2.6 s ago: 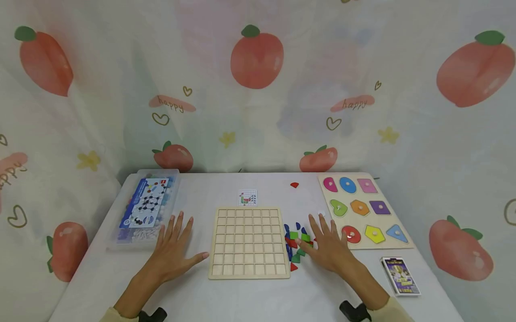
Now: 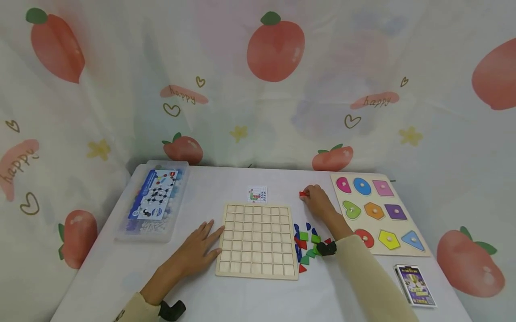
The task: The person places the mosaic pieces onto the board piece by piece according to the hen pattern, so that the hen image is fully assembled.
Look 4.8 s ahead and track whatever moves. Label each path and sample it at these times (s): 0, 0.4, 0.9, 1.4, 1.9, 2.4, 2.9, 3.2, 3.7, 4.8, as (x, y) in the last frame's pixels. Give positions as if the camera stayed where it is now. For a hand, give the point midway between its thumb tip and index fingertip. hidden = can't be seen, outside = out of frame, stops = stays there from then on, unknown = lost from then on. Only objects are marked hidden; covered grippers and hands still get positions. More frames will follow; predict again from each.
red quarter-circle piece: (303, 194) (293, 200) (264, 209) (247, 213) (240, 216) stops
right hand: (311, 195) (301, 202) (273, 211) (256, 215) (251, 217) (248, 217) (249, 217) (252, 218) (304, 220) (337, 243)

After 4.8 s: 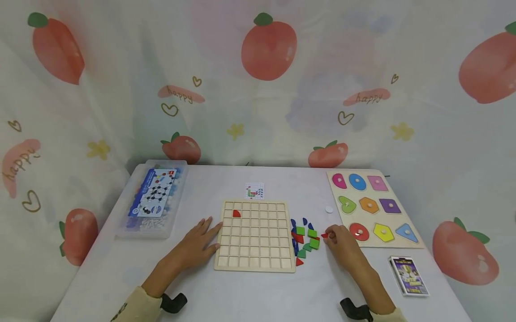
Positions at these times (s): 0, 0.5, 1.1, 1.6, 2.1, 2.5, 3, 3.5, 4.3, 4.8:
red triangle piece: (325, 235) (320, 228) (262, 218) (231, 220) stops
round white eye piece: (329, 209) (329, 209) (329, 209) (329, 209) (329, 209) (329, 209) (329, 209) (329, 209) (322, 210) (318, 211)
right hand: (333, 237) (328, 230) (271, 219) (241, 221) (238, 221) (237, 220) (240, 219) (295, 201) (328, 206) (326, 211)

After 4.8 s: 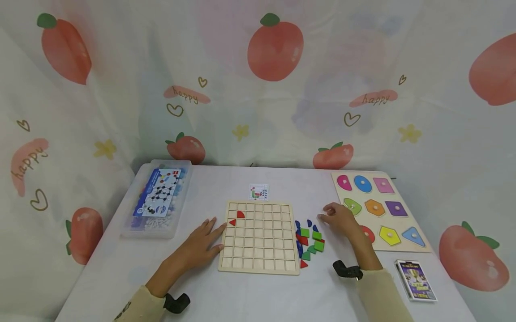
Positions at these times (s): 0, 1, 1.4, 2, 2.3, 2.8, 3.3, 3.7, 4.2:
round white eye piece: (322, 213) (317, 215) (300, 210) (250, 218) (242, 222) stops
right hand: (331, 213) (325, 216) (307, 211) (260, 219) (251, 222) (250, 222) (250, 222) (249, 220) (278, 217)

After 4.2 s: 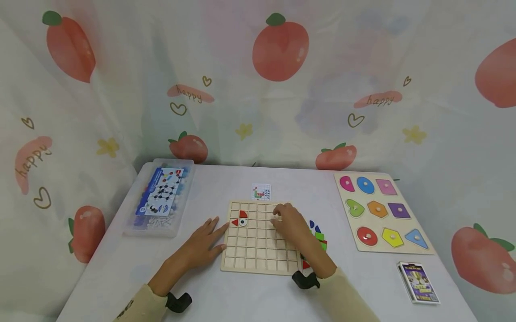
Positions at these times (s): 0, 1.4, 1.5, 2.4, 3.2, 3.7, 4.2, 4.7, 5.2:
light green square piece: (320, 236) (322, 227) (321, 227) (297, 218) (244, 230) stops
right hand: (281, 218) (330, 229) (329, 229) (306, 217) (254, 230) (252, 233) (288, 224) (320, 228) (319, 230)

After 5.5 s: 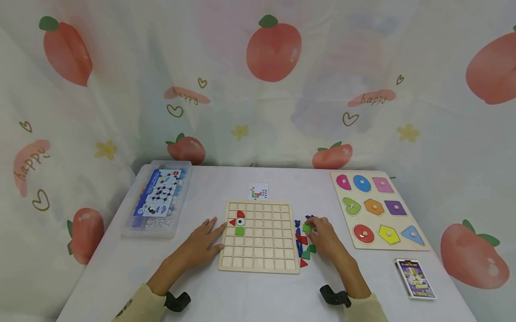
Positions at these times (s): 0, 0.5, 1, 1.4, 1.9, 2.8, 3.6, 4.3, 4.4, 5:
light green square piece: (306, 228) (304, 220) (261, 227) (242, 240) stops
right hand: (314, 228) (311, 219) (269, 227) (250, 240) (248, 242) (249, 242) (311, 251) (314, 257) stops

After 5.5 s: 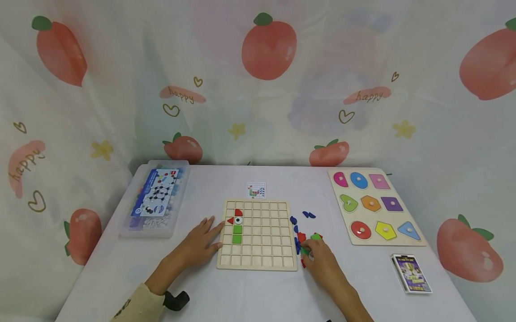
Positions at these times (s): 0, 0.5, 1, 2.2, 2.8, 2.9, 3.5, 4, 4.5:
dark green quarter-circle piece: (305, 251) (302, 254) (286, 243) (236, 247) stops
light green square piece: (316, 237) (316, 237) (316, 237) (316, 237) (316, 237) (316, 237) (316, 237) (319, 237) (327, 241)
right hand: (310, 251) (309, 255) (292, 246) (245, 251) (246, 249) (246, 249) (275, 239) (326, 235) (327, 238)

